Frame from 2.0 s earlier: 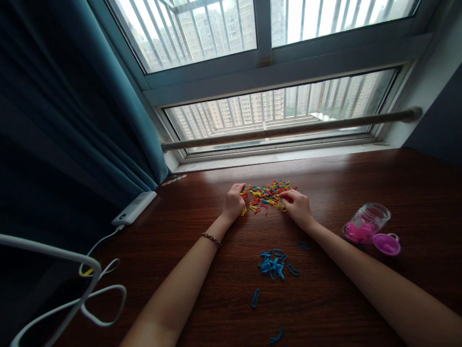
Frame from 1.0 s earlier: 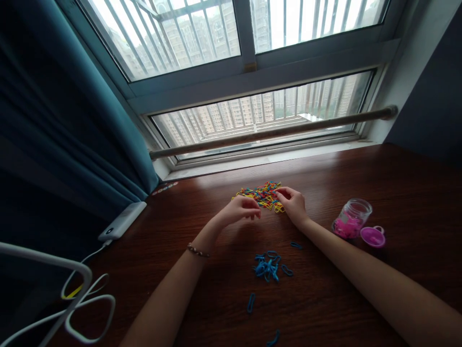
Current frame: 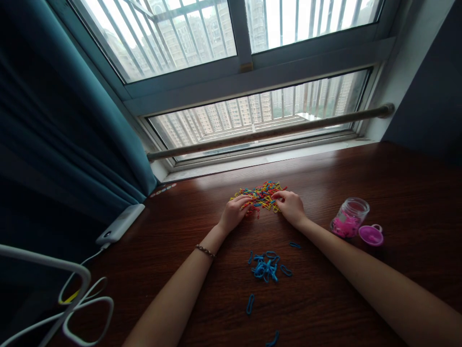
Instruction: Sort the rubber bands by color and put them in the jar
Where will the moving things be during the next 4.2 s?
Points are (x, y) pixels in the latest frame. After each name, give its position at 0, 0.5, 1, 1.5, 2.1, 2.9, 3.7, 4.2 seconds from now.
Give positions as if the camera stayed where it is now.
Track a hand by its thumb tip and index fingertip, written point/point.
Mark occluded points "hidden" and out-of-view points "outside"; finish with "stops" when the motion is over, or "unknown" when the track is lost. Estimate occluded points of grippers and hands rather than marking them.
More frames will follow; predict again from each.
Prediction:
blue band: hidden (247, 196) (263, 248) hidden hidden hidden hidden hidden
blue band: hidden hidden hidden hidden hidden (260, 203) (263, 256) (261, 262)
left hand: (251, 205)/(254, 201) (248, 202)/(249, 197) (265, 241)/(265, 239) (259, 210)/(261, 208) (256, 211)/(259, 210) (259, 207)/(263, 204) (262, 259)/(266, 256) (261, 265)/(264, 263)
right hand: (277, 199)/(272, 198) (277, 200)/(272, 199) (277, 196)/(273, 195) (272, 197)/(271, 195) (261, 209)/(260, 212) (282, 195)/(279, 193) (279, 193)/(277, 187) (280, 192)/(278, 188)

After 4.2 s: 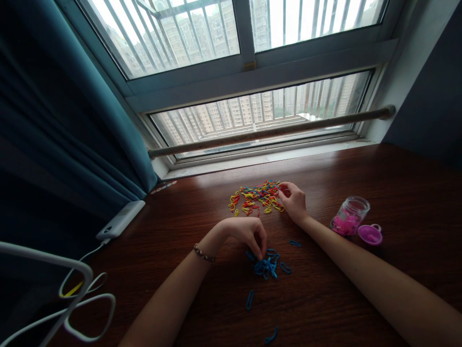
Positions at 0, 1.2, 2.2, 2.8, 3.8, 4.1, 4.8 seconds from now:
blue band: hidden (258, 213) (264, 243) stops
left hand: (262, 261)/(264, 260) (247, 197)/(245, 199) (246, 205)/(254, 200) (244, 204)/(251, 195) (245, 204)/(254, 195) (240, 197)/(245, 189) (261, 212)/(262, 219)
right hand: (280, 191)/(278, 187) (264, 214)/(260, 211) (261, 207)/(259, 198) (273, 196)/(272, 197) (273, 196)/(272, 196) (266, 202)/(264, 199) (269, 202)/(264, 200)

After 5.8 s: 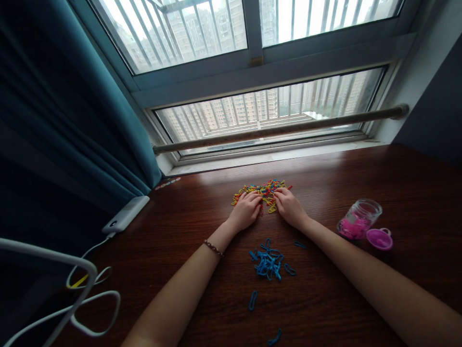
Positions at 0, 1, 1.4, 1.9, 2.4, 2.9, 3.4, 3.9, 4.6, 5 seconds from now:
left hand: (260, 206)/(264, 200) (261, 206)/(263, 199) (260, 206)/(266, 199) (261, 206)/(262, 196) (257, 202)/(256, 197) (256, 202)/(260, 198) (251, 199)/(256, 195) (262, 206)/(267, 204) (253, 195)/(251, 204) (245, 188)/(248, 186)

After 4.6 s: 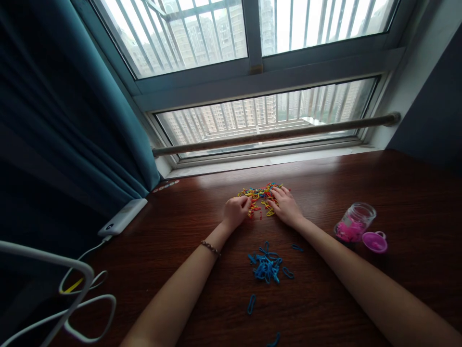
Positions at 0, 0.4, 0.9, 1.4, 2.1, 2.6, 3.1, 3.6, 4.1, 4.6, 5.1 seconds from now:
blue band: hidden hidden hidden (255, 208) (268, 240) hidden hidden hidden hidden hidden hidden
red band: hidden hidden hidden hidden hidden hidden hidden (264, 227) (269, 236) stops
left hand: (252, 198)/(249, 207) (244, 191)/(247, 189) (245, 192)/(253, 191) (254, 206)/(254, 206) (267, 240)/(277, 237) (268, 251)/(276, 251) (246, 210)/(252, 209) (244, 204)/(247, 193) (248, 195)/(253, 190) stops
right hand: (269, 200)/(269, 191) (268, 198)/(269, 191) (282, 190)/(276, 191) (287, 191)/(281, 184) (281, 191)/(276, 188) (282, 193)/(277, 195) (282, 191)/(278, 192) (261, 202)/(264, 219) (263, 205)/(261, 197) stops

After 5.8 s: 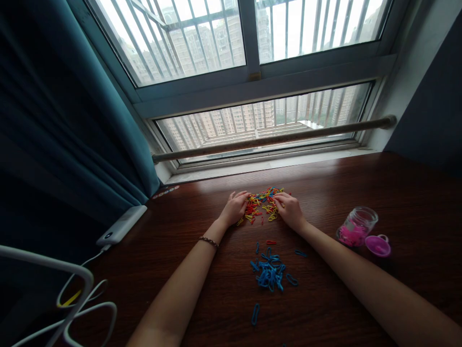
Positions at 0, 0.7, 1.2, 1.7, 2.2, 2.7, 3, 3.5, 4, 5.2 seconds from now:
blue band: hidden hidden hidden hidden (269, 200) (261, 220) hidden hidden hidden hidden
left hand: (247, 201)/(252, 196) (242, 197)/(244, 195) (235, 193)/(234, 189) (236, 192)/(233, 189) (234, 191)/(233, 190) (235, 191)/(234, 190) (237, 191)/(237, 191) (259, 255)/(271, 253) (239, 198)/(243, 197) (239, 197)/(244, 193)
right hand: (275, 199)/(270, 200) (273, 201)/(269, 204) (275, 201)/(271, 202) (274, 202)/(270, 202) (274, 203)/(269, 203) (264, 218)/(261, 217) (261, 215)/(259, 217) (262, 214)/(261, 202) (263, 211)/(263, 199) (274, 200)/(272, 198)

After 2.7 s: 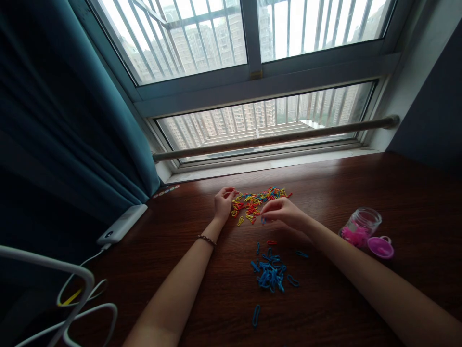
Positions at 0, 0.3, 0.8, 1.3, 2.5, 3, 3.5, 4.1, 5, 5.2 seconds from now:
blue band: hidden hidden hidden hidden hidden (238, 196) (272, 239) hidden hidden hidden
left hand: (236, 191)/(235, 190) (238, 191)/(237, 190) (260, 256)/(272, 254) (240, 198)/(244, 197) (239, 196)/(244, 193) (238, 195)/(241, 193) (267, 235)/(269, 234) (244, 199)/(248, 195) (245, 200)/(249, 199) (243, 200)/(247, 200)
right hand: (265, 218)/(262, 218) (262, 215)/(259, 217) (262, 214)/(261, 202) (264, 211)/(264, 199) (275, 200)/(273, 198) (261, 236)/(256, 236) (283, 198)/(278, 194) (276, 203)/(273, 196) (279, 201)/(272, 199) (278, 202)/(271, 200)

